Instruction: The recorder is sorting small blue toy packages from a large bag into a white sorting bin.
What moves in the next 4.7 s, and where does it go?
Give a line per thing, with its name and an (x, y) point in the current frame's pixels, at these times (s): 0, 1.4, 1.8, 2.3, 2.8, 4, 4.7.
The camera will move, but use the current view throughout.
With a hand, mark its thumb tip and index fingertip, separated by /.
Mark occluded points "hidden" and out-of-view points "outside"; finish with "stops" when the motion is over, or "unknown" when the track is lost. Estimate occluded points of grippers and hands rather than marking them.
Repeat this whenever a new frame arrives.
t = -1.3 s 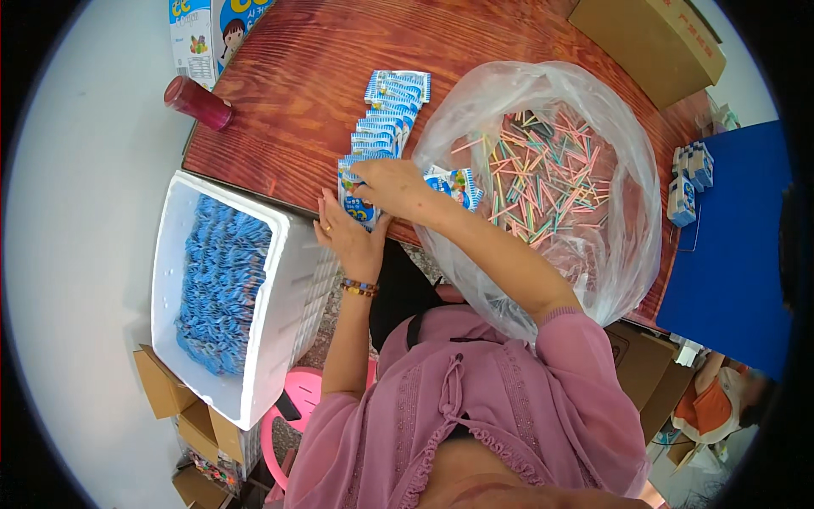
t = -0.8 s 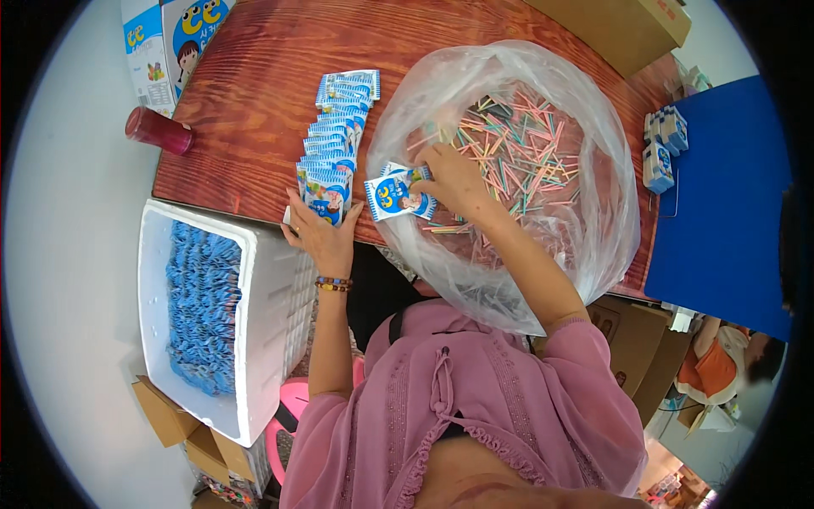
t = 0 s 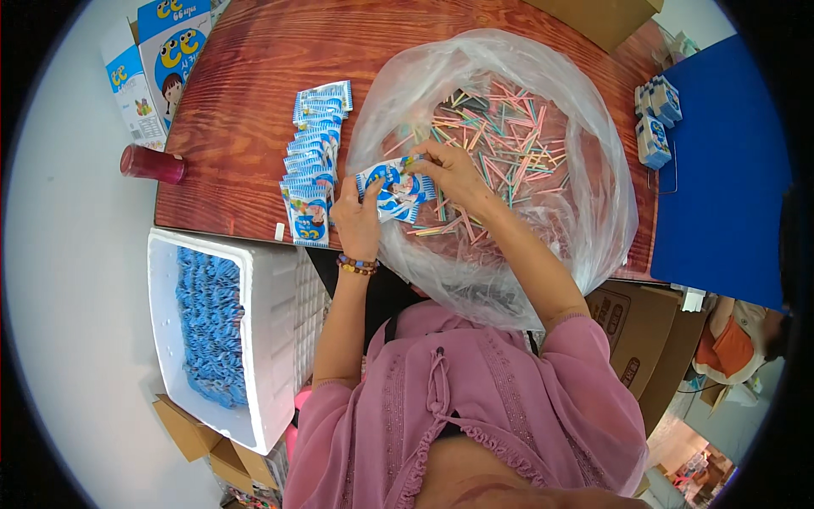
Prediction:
large clear plastic bag of candy sticks: (493, 172) (493, 172) (493, 172) (493, 172) (493, 172) (503, 178) (519, 178)
few blue candy packets: (396, 190) (405, 191) (403, 192) (386, 220) (396, 248) (397, 212) (405, 175)
left hand: (379, 184)/(367, 183) (389, 193)/(390, 188) (377, 194)/(385, 189) (364, 228)/(369, 226) (383, 243)/(384, 239) (390, 211)/(384, 200) (396, 182)/(386, 172)
right hand: (413, 171)/(409, 165) (426, 195)/(428, 200) (528, 156)/(516, 141) (486, 210)/(481, 190) (394, 178)/(388, 158) (414, 119)/(404, 90) (499, 43)/(493, 48)

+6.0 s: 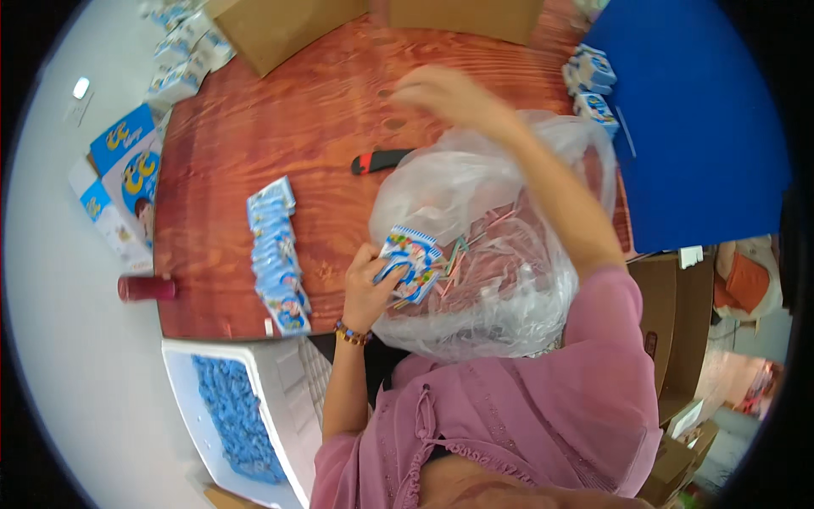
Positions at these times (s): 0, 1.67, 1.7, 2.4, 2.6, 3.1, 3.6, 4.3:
large clear plastic bag of candy sticks: (490, 235) (465, 227) (466, 228) (484, 168) (484, 161) (463, 199) (457, 204) (454, 208)
few blue candy packets: (408, 263) (334, 224) (331, 218) (350, 104) (395, 89) (317, 183) (312, 236) (357, 251)
left hand: (402, 272)/(396, 264) (320, 230)/(320, 220) (320, 223)/(320, 213) (328, 111)/(331, 102) (346, 72)/(356, 56) (305, 185)/(306, 180) (303, 241)/(297, 231) (353, 257)/(347, 259)
right hand: (413, 126)/(404, 113) (496, 170)/(468, 150) (490, 225)/(461, 189) (508, 169)/(489, 155) (510, 156)/(489, 136) (459, 310)/(441, 295) (340, 213)/(338, 201) (415, 290)/(404, 279)

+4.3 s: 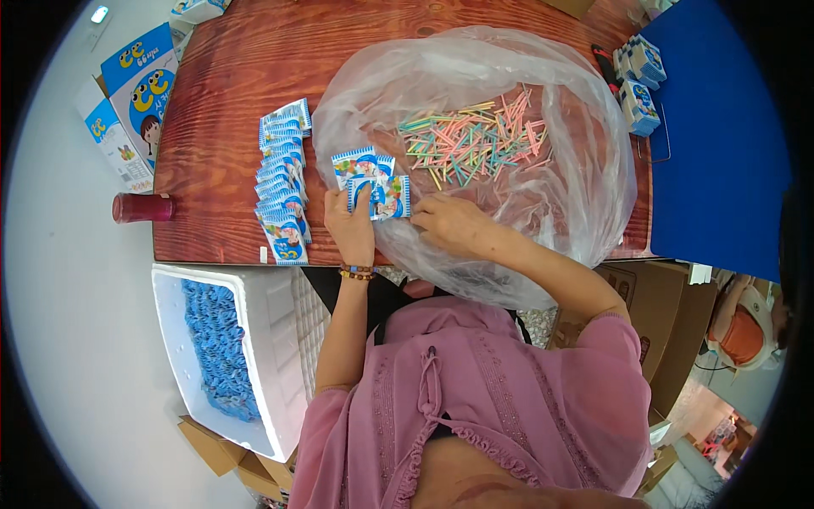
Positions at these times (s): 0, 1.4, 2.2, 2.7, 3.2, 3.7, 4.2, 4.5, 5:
few blue candy packets: (371, 185) (387, 195) (384, 194) (383, 198) (381, 200) (382, 201) (384, 202) (389, 191) (395, 185)
small bunch of colored candy sticks: hidden hidden hidden hidden hidden (413, 132) (465, 101) (479, 108) (463, 135)
left hand: (366, 189)/(359, 191) (369, 199)/(372, 194) (363, 204)/(372, 196) (363, 208)/(374, 203) (354, 213)/(367, 207) unknown
right hand: (426, 235)/(416, 222) (401, 195)/(403, 196) (426, 202)/(422, 189) (423, 200)/(414, 195) (425, 135)/(418, 119) (422, 131)/(416, 122) (451, 114)/(445, 113) (475, 115)/(461, 116) (445, 145)/(430, 127)

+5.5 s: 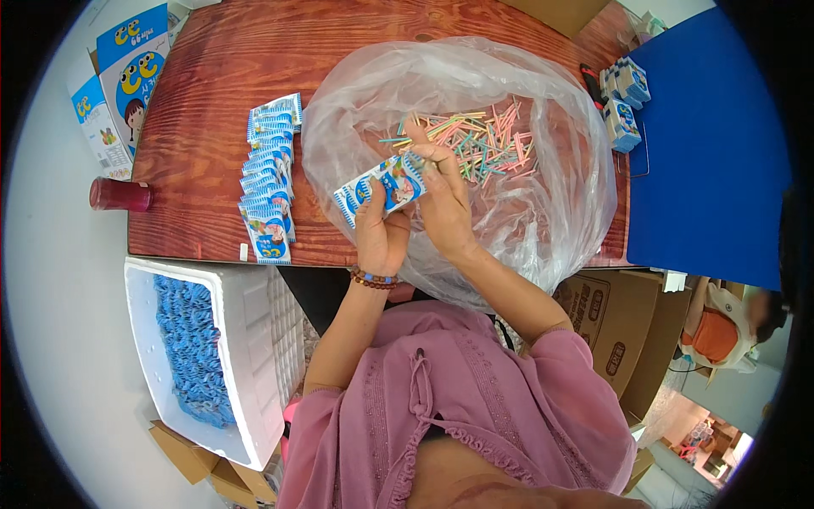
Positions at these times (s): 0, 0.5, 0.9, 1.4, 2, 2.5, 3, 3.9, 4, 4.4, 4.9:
stack of blue candy packets: (267, 188) (267, 188) (267, 188) (267, 188) (267, 188) (267, 188) (267, 188) (265, 188) (269, 181) (276, 184) (266, 206)
small bunch of colored candy sticks: hidden hidden (432, 126) (429, 144) (407, 161) hidden hidden hidden hidden hidden hidden
left hand: (373, 180)/(390, 170) (351, 188)/(368, 180) (346, 189)/(363, 180) (360, 186)/(372, 177) (359, 180)/(376, 167) (378, 192)/(382, 172) (397, 214)/(400, 200) (299, 210)/(234, 212) (300, 208)/(235, 209) (301, 215)/(254, 206) (296, 212)/(237, 212)
right hand: (425, 169)/(415, 144) (447, 126)/(446, 123) (438, 125)/(438, 122) (431, 147)/(428, 142) (411, 175)/(401, 162) (469, 206)/(467, 196) (412, 195)/(403, 182) (267, 173)/(271, 163) (267, 118)/(276, 108) (264, 143)/(273, 135) (264, 181)/(266, 171)

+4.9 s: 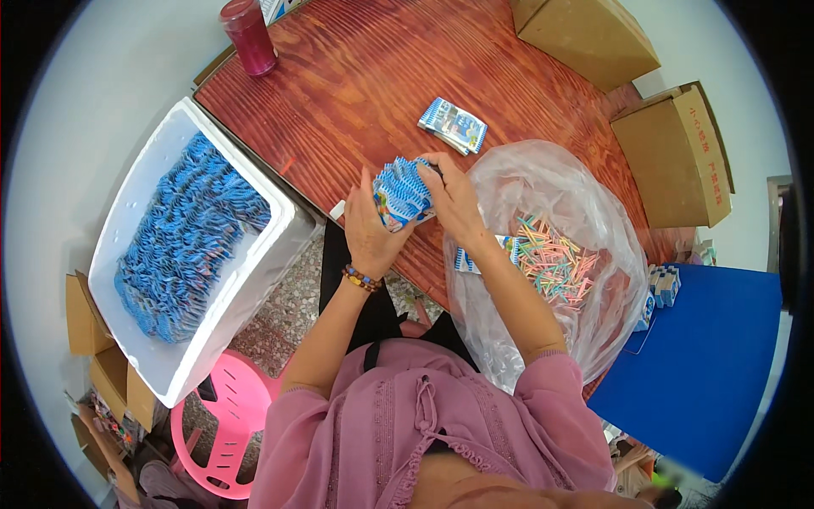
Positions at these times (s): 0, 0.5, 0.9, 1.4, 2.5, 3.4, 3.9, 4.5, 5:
stack of blue candy packets: (403, 192) (409, 196) (405, 219) (418, 205) (417, 198) (230, 246) (247, 247) (251, 248) (258, 246)
left hand: (413, 215)/(368, 171) (405, 223)/(379, 187) (419, 240)/(388, 193) (432, 229)/(397, 177) (401, 235)/(394, 209) (221, 271)/(217, 255) (251, 288)/(240, 253) (250, 281)/(250, 273) (251, 276)/(252, 279)
right hand: (422, 172)/(424, 163) (423, 217)/(417, 169) (426, 208)/(419, 179) (422, 233)/(425, 175) (423, 209)/(439, 174) (217, 249)/(242, 214) (237, 257)/(257, 222) (254, 242)/(244, 219) (266, 233)/(267, 230)

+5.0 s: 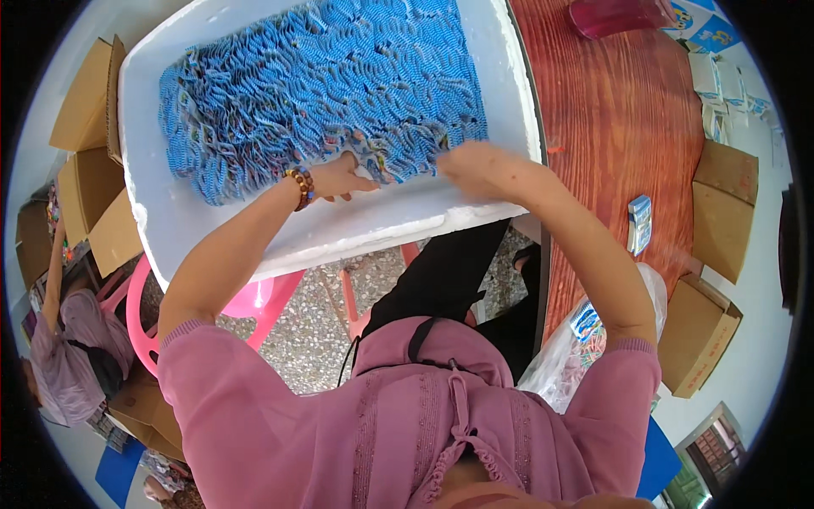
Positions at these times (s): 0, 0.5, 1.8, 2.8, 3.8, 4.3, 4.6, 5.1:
few blue candy packets: (585, 322) (585, 322) (585, 322) hidden (577, 314) (579, 307) (593, 322) (595, 340)
left hand: (381, 187)/(357, 177) (387, 178)/(373, 174) (375, 194)/(354, 189) (454, 180)/(459, 163) (562, 262)/(570, 254) (581, 291)/(584, 281) (602, 299)/(601, 295) (594, 324)/(596, 323)
right hand: (449, 167)/(441, 158) (432, 181)/(418, 177) (436, 183)/(421, 174) (582, 274)/(576, 260) (582, 323)/(592, 315) (597, 308)/(593, 304) (611, 322)/(610, 314) (595, 349)/(595, 342)

